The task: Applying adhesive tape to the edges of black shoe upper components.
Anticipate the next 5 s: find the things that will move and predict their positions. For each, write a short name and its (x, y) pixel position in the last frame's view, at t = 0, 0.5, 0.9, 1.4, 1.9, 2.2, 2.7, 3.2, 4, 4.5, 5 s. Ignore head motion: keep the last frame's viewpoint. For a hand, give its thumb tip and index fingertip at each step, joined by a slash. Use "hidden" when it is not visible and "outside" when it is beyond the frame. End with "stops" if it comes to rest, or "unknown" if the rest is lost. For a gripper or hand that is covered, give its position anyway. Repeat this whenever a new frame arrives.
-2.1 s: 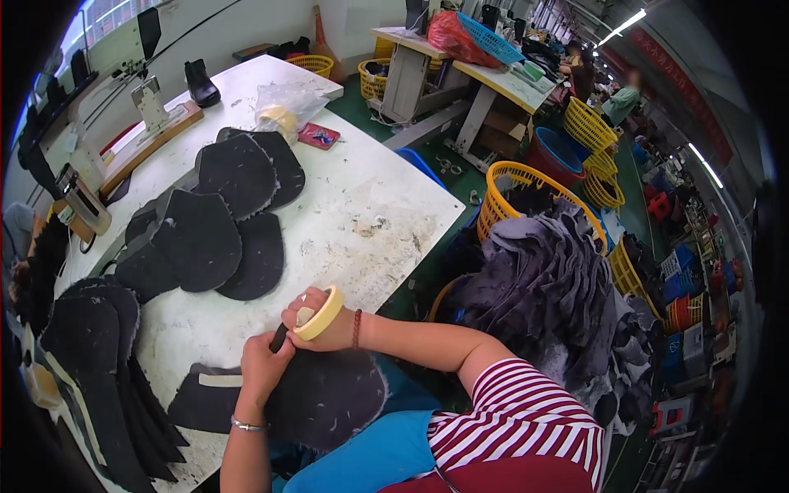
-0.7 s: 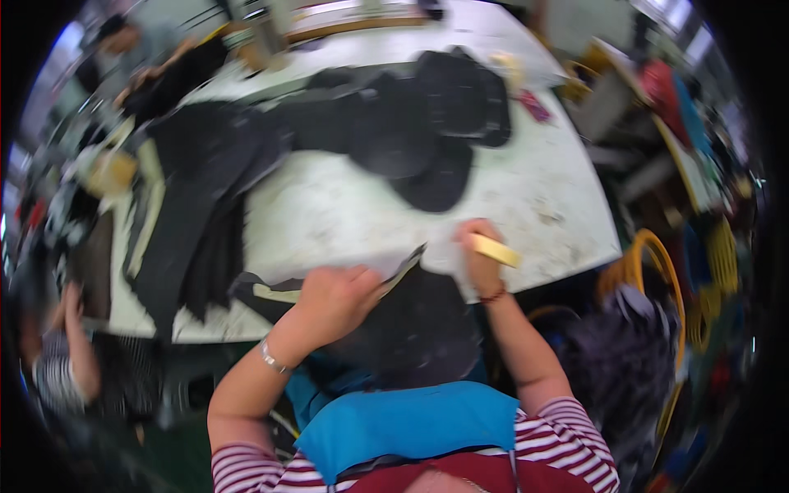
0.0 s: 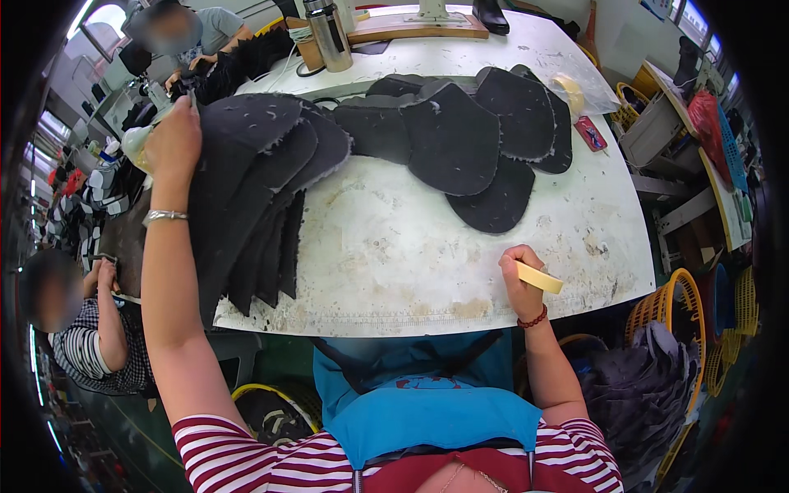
roll of cream masking tape: (539, 277) (531, 272) (528, 271) (525, 272) (518, 273) (518, 274) (532, 329) (515, 299) (532, 276) (499, 278) (469, 303)
black shoe upper: (232, 166) (235, 176) (204, 165) (207, 166) (199, 217) stops
black shoe upper: (425, 133) (425, 133) (425, 133) (425, 133) (425, 133) (418, 121) (478, 232) (477, 293) (484, 294) stops
stack of black shoe uppers: (256, 203) (262, 208) (250, 191) (248, 191) (238, 204) stops
left hand: (196, 112)/(188, 115) (288, 212)/(289, 156) (229, 171)/(216, 127) (249, 183)/(234, 135) (380, 180)/(394, 132) (374, 149)/(387, 123) (463, 263)/(474, 244) (472, 311)/(479, 299) (387, 302)/(389, 314) (401, 304)/(406, 316) (397, 293)/(410, 303)
right hand: (504, 259)/(505, 263) (492, 257)/(496, 259) (491, 257)/(494, 260) (487, 259)/(493, 261) (478, 261)/(486, 264) (477, 266)/(484, 267) (489, 330)/(492, 331) (506, 280)/(482, 286) (503, 266)/(495, 273) (532, 232)/(467, 256) (453, 318)/(427, 277)

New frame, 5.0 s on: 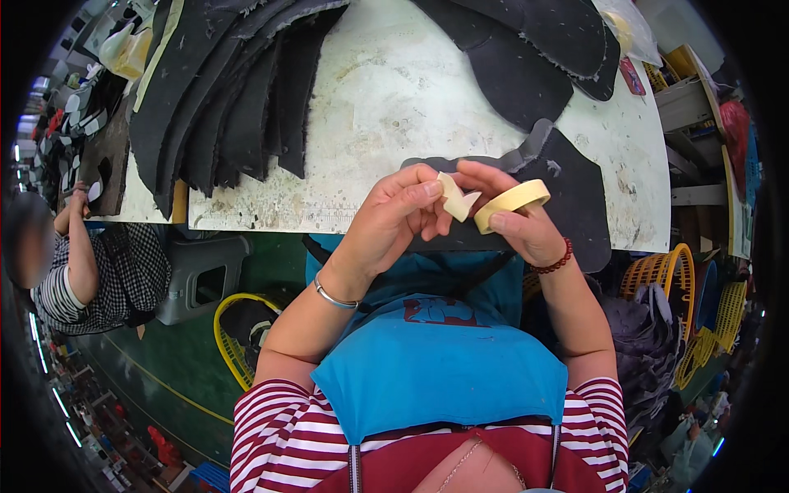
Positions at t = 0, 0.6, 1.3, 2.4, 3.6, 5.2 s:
roll of cream masking tape: (512, 205) (527, 196) (531, 212) (544, 216) (533, 232) (526, 242)
curled strip of masking tape: (456, 197) (448, 193) (462, 204) (448, 199) (470, 204) (470, 218)
left hand: (429, 178)/(443, 192) (426, 188)/(438, 198) (452, 216)/(456, 212) (430, 192)/(433, 203) (457, 222)/(459, 211) (466, 214)/(471, 218)
right hand: (494, 218)/(461, 167) (477, 201)/(471, 190) (474, 214)/(463, 194) (485, 207)/(487, 181) (471, 222)/(480, 216) (473, 225)/(488, 226)

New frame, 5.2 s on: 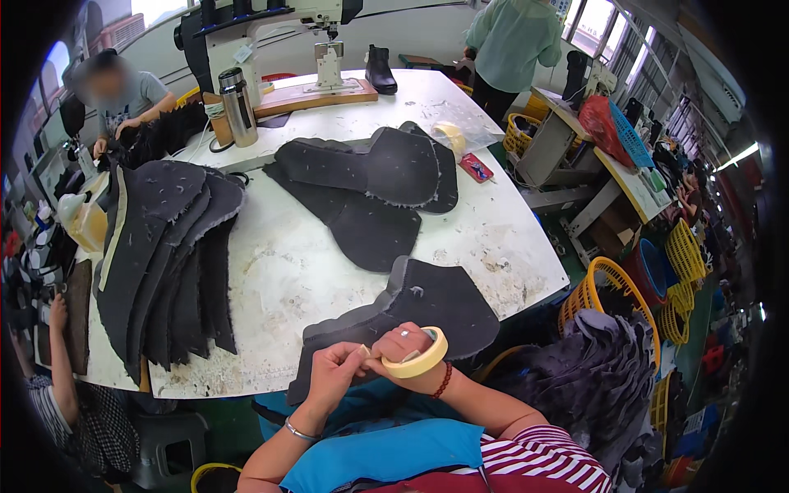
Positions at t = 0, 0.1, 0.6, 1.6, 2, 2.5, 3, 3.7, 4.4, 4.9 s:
roll of cream masking tape: (415, 352) (418, 355) (438, 360) (502, 368) (494, 373) (509, 376) (503, 371) (493, 375) (488, 377) (491, 382)
curled strip of masking tape: (366, 352) (367, 348) (381, 368) hidden hidden hidden hidden hidden hidden hidden
left hand: (363, 351)/(370, 352) (362, 347)/(373, 348) (374, 361)/(393, 355) (466, 377)/(474, 376) (472, 373)/(476, 372) (459, 366)/(473, 363) (466, 382)/(469, 362) (480, 387)/(488, 372) (468, 387)/(486, 370) (459, 388)/(466, 357)
right hand: (370, 357)/(380, 353) (369, 369)/(374, 358) (390, 359)/(391, 354) (451, 364)/(456, 359) (448, 372)/(452, 366) (474, 365)/(476, 366) (465, 371)/(470, 369) (455, 386)/(459, 381) (449, 401)/(450, 387) (456, 377)/(460, 368)

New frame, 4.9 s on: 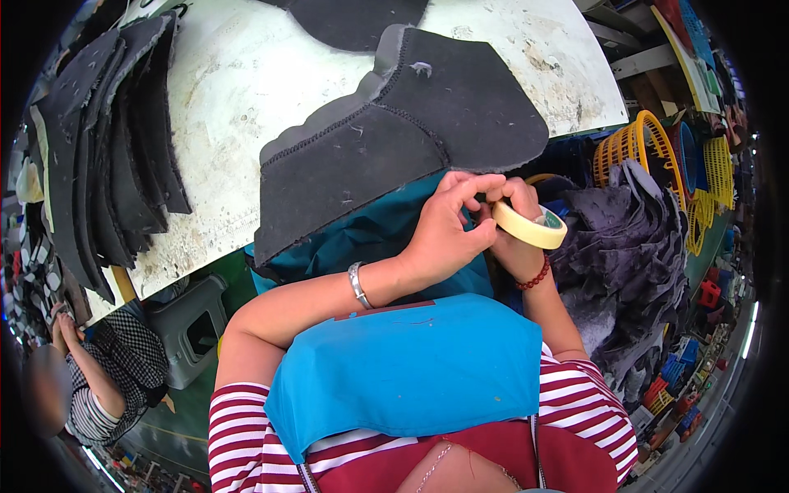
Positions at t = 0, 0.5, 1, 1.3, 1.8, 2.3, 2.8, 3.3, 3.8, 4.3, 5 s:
roll of cream masking tape: (530, 226) (529, 230) (529, 229) (531, 231) (530, 221) (522, 223) (515, 226) (509, 228) (505, 225) stops
left hand: (487, 229)/(500, 184) (501, 235)/(509, 199) (503, 234)/(513, 195) (503, 233)/(514, 195) (499, 223)/(506, 193) (494, 221)/(504, 213) (488, 239)/(489, 238) (481, 236)/(483, 236) (471, 247)/(473, 242) (472, 242)/(469, 238) (467, 238)/(462, 239)
right hand: (482, 208)/(490, 198) (482, 201)/(509, 160) (488, 200)/(511, 162) (486, 201)/(506, 166) (483, 203)/(511, 158) (467, 222)/(491, 167) (480, 257)/(460, 197) (469, 257)/(455, 199) (461, 253)/(452, 198) (453, 254)/(453, 196) (452, 242)/(454, 200)

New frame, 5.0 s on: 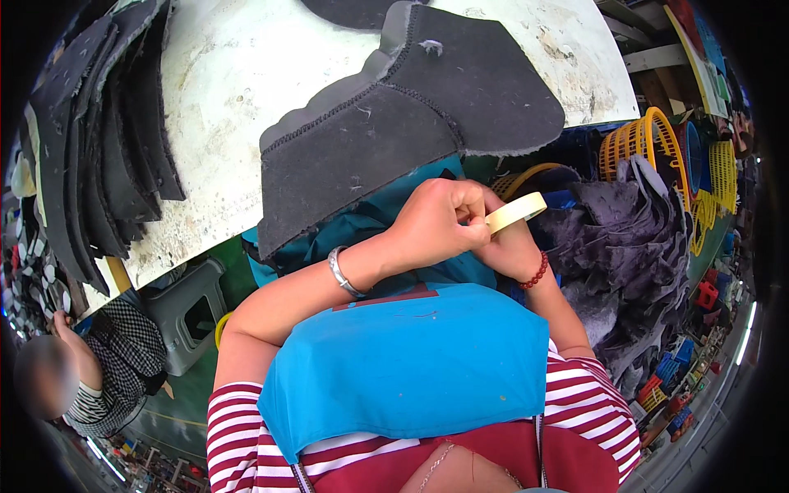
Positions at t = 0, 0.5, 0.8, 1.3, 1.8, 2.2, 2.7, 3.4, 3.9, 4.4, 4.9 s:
roll of cream masking tape: (515, 212) (520, 216) (520, 216) (521, 218) (528, 219) (534, 214) (536, 218) (551, 231) (546, 234) (552, 214) (548, 235)
left hand: (474, 228)/(470, 229) (481, 224)/(478, 217) (483, 220)/(478, 216) (483, 219)/(488, 229) (472, 208)/(479, 216) (492, 215)/(479, 215) (475, 219)/(470, 214) (483, 198)/(490, 203) (478, 199)/(494, 197) (494, 204)/(501, 194) (480, 189)/(494, 197)
right hand: (457, 231)/(461, 187) (466, 211)/(466, 189) (469, 209)/(472, 186) (473, 217)/(475, 175) (497, 218)/(489, 202) (494, 214)/(494, 198) (485, 217)/(490, 179) (493, 209)/(499, 189) (491, 202)/(493, 192) (509, 202)/(510, 188) (492, 202)/(491, 190)

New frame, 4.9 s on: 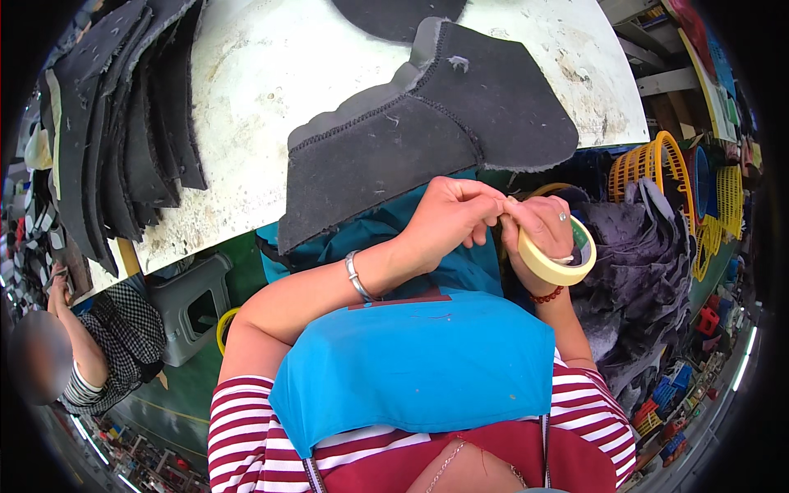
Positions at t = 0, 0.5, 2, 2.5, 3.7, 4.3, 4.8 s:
roll of cream masking tape: (556, 249) (555, 242) (558, 241) (509, 179) (402, 116) (399, 93) (452, 92)
black shoe upper: (425, 123) (425, 123) (425, 123) (425, 123) (414, 129) stops
left hand: (495, 202)/(507, 210) (500, 191)/(502, 215) (516, 231)/(508, 239) (372, 197)/(370, 203) (352, 201)/(347, 171) (350, 201)/(337, 152) (353, 198)/(346, 144)
right hand: (505, 215)/(505, 204) (505, 227)/(506, 204) (542, 249)/(523, 194) (426, 188)/(430, 177) (344, 127)/(357, 129) (352, 92)/(347, 65) (394, 104)/(409, 96)

